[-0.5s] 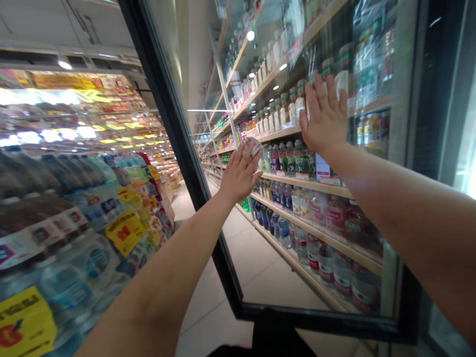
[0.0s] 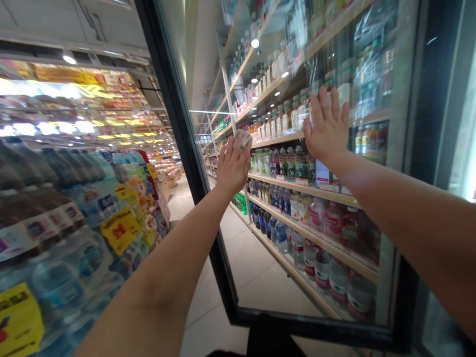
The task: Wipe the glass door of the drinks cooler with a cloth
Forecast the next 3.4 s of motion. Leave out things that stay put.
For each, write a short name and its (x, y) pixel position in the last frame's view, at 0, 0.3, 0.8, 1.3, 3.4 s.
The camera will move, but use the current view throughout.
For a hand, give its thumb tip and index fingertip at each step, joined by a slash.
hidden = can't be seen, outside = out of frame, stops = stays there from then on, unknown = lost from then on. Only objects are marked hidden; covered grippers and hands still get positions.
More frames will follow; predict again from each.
small white cloth: (244, 139) (265, 152) (267, 154) (249, 136) (268, 145)
black-framed glass cooler door: (297, 149) (294, 152) (290, 143) (314, 155) (314, 155)
left hand: (248, 160)/(252, 143) (256, 170)/(268, 152) (258, 171)/(273, 155) (257, 157)/(258, 136) (270, 170)/(280, 153)
right hand: (310, 120)/(301, 98) (306, 122)/(309, 92) (307, 124)/(308, 96) (422, 108)/(434, 71) unknown

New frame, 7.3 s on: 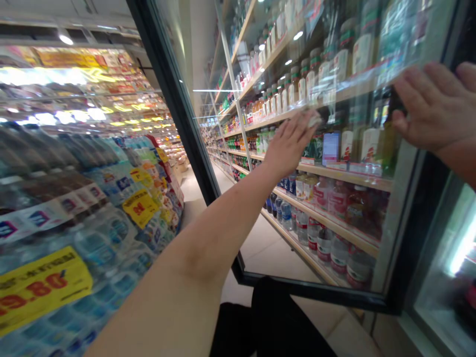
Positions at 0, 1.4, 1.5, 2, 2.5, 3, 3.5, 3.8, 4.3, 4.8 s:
small white cloth: (314, 119) (289, 129) (269, 109) (295, 112) (302, 119) (281, 110) (269, 137) (262, 135) (244, 116) (221, 115)
black-framed glass cooler door: (309, 124) (309, 124) (309, 124) (309, 124) (309, 124) (309, 124) (290, 110) (287, 109) (274, 116) (260, 117)
left hand: (296, 144)/(314, 123) (268, 148)/(290, 136) (258, 138)/(278, 121) (276, 136)/(299, 120) (282, 143)/(305, 124) (284, 135)/(282, 105) (202, 135)/(185, 112) (191, 147)/(179, 126) (198, 155)/(193, 134) (199, 155)/(195, 138)

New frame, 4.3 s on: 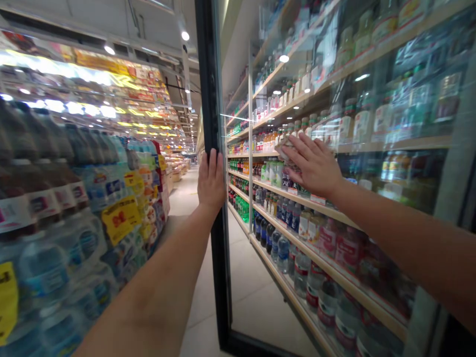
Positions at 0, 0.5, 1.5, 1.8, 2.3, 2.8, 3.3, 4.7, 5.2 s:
small white cloth: (284, 149) (259, 143) (290, 129) (283, 150) (277, 159) (276, 161) (274, 164) (308, 175) (311, 184)
black-framed glass cooler door: (324, 157) (311, 155) (331, 149) (330, 157) (320, 159) (323, 161) (310, 157) (326, 149) (321, 143)
left hand: (220, 176)/(221, 155) (220, 177)/(221, 159) (249, 186)/(247, 164) (250, 192)/(247, 170) (250, 192)/(247, 172) (250, 191)/(248, 171) (251, 191)/(249, 171) (249, 178)/(248, 158) (257, 157)/(254, 133)
right hand: (288, 169)/(279, 146) (266, 162)/(251, 143) (291, 155)/(278, 135) (289, 169)/(275, 155) (284, 177)/(270, 161) (283, 177)/(271, 162) (283, 178)/(270, 161) (315, 194)/(300, 178) (320, 204)/(305, 185)

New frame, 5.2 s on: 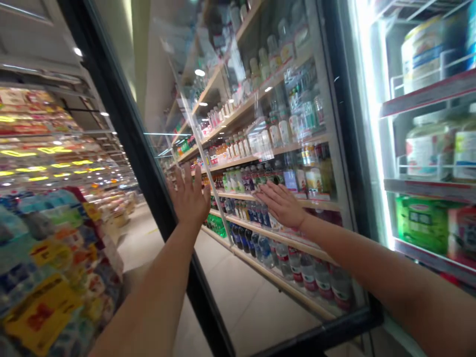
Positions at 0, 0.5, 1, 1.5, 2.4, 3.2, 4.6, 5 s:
small white cloth: (259, 192) (239, 181) (239, 153) (259, 130) (266, 142) (261, 151) (251, 173) (248, 178)
black-framed glass cooler door: (253, 164) (256, 166) (254, 168) (253, 169) (256, 169) (257, 172) stops
right hand: (270, 206)/(255, 196) (251, 188)/(236, 175) (251, 160)/(236, 150) (267, 139)/(259, 124) (270, 153)/(262, 136) (267, 165)/(256, 149) (261, 183)/(250, 169) (260, 187)/(246, 176)

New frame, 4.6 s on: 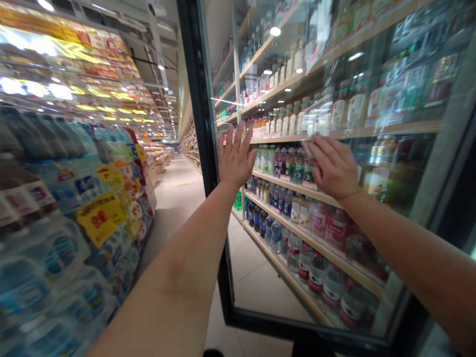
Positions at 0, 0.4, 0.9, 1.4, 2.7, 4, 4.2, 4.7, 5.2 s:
small white cloth: (310, 146) (304, 150) (309, 147) (312, 145) (299, 162) (309, 156) (297, 162) (311, 155) (298, 166)
right hand: (318, 162)/(312, 140) (313, 167)/(305, 146) (317, 165)/(308, 144) (315, 167)/(308, 145) (307, 178)/(293, 163) (312, 175)/(303, 155) (307, 179)/(295, 163) (313, 175)/(305, 155) (305, 181)/(292, 165)

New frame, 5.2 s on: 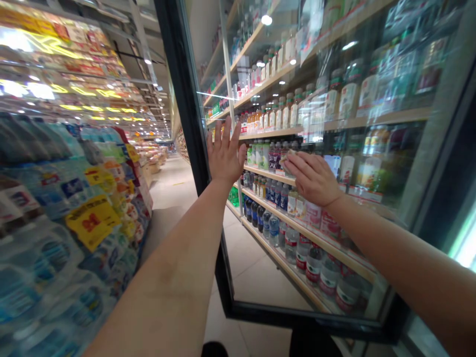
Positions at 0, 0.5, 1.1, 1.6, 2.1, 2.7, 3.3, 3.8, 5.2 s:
small white cloth: (289, 160) (291, 158) (294, 157) (283, 168) (292, 158) (293, 157) (283, 166) (301, 152) (269, 194)
left hand: (247, 145)/(240, 124) (247, 145)/(241, 124) (247, 145)/(240, 124) (247, 145)/(240, 124) (246, 146)/(240, 125) (245, 146)/(239, 125) (244, 146)/(239, 125) (245, 146)/(238, 125) (241, 168)/(239, 147)
right hand: (298, 174)/(284, 159) (299, 173)/(287, 157) (301, 173)/(291, 154) (294, 180)/(280, 165) (298, 176)/(289, 157) (299, 175)/(291, 156) (291, 182)/(280, 167) (302, 173)/(299, 151) (280, 205)/(263, 199)

